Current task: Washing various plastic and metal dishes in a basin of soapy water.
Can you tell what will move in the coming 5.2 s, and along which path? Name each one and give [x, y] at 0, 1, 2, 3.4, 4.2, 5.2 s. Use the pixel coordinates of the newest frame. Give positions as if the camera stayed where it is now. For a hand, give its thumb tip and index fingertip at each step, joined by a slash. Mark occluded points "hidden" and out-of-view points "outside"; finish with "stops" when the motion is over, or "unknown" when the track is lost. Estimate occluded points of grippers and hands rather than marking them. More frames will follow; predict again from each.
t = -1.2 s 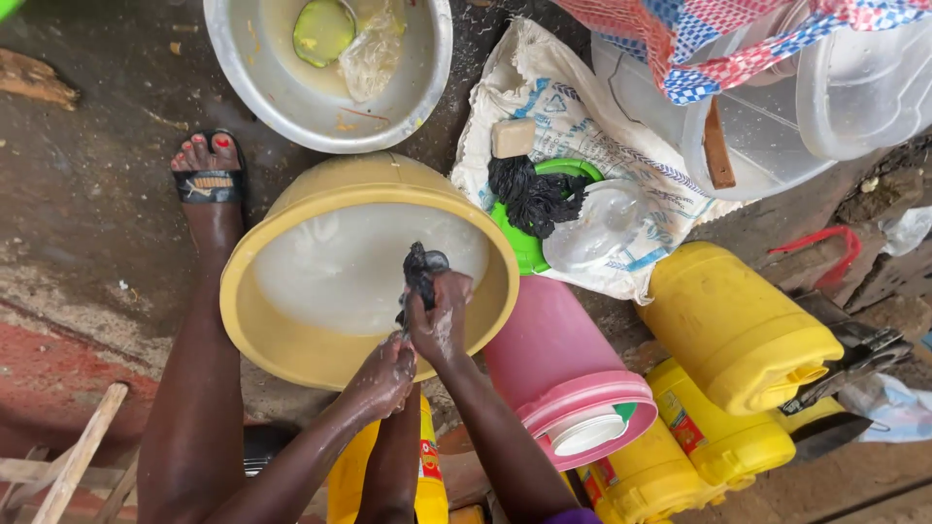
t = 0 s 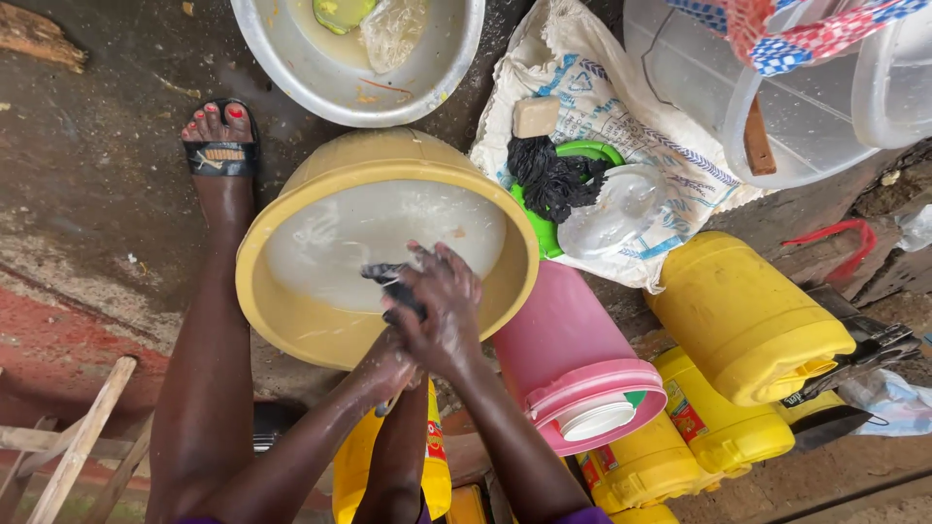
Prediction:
black scrubbing rag: [403, 295] [415, 323] [433, 288] [366, 354] [361, 337] [368, 337]
large metal serving spoon: [396, 313] [423, 256] [421, 303] [609, 416] [674, 400] [674, 400]
left hand: [429, 336]/[434, 315] [400, 306]/[389, 303] [434, 344]/[431, 332] [366, 326]/[373, 336] [341, 327]/[348, 328] [369, 317]/[371, 322]
right hand: [384, 298]/[402, 269] [408, 280]/[407, 269] [424, 301]/[422, 285] [569, 375]/[557, 371] [365, 186]/[381, 164] [391, 327]/[391, 338]

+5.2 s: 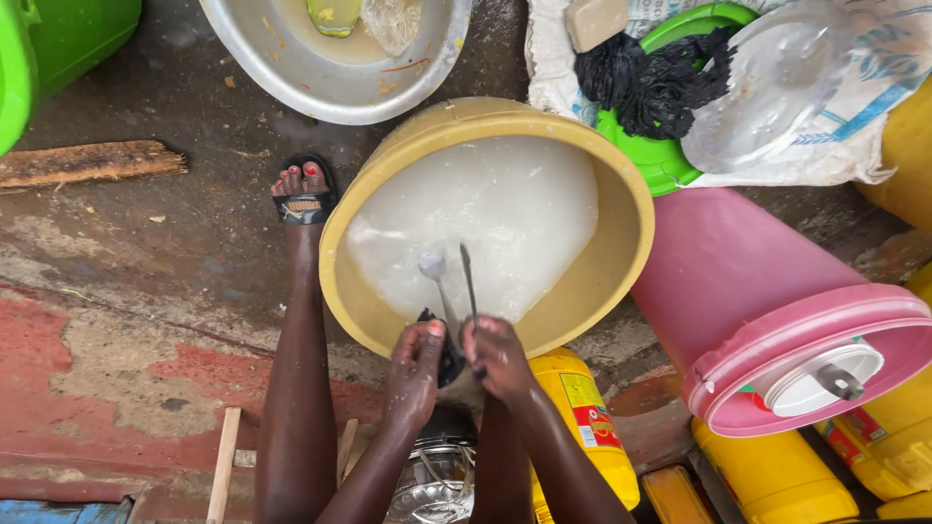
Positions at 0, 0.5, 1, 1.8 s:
black scrubbing rag: [443, 349] [447, 341] [441, 426] [525, 291]
small shiny metal spoon: [441, 293] [452, 331] [440, 312] [501, 394]
slim metal spoon: [470, 295] [537, 389] [473, 365] [493, 330]
left hand: [437, 329]/[444, 333] [474, 349]/[490, 359] [468, 351]/[497, 359] [508, 394]/[487, 426]
right hand: [469, 333]/[471, 345] [528, 361]/[520, 338] [473, 389]/[477, 359] [537, 289]/[521, 275]

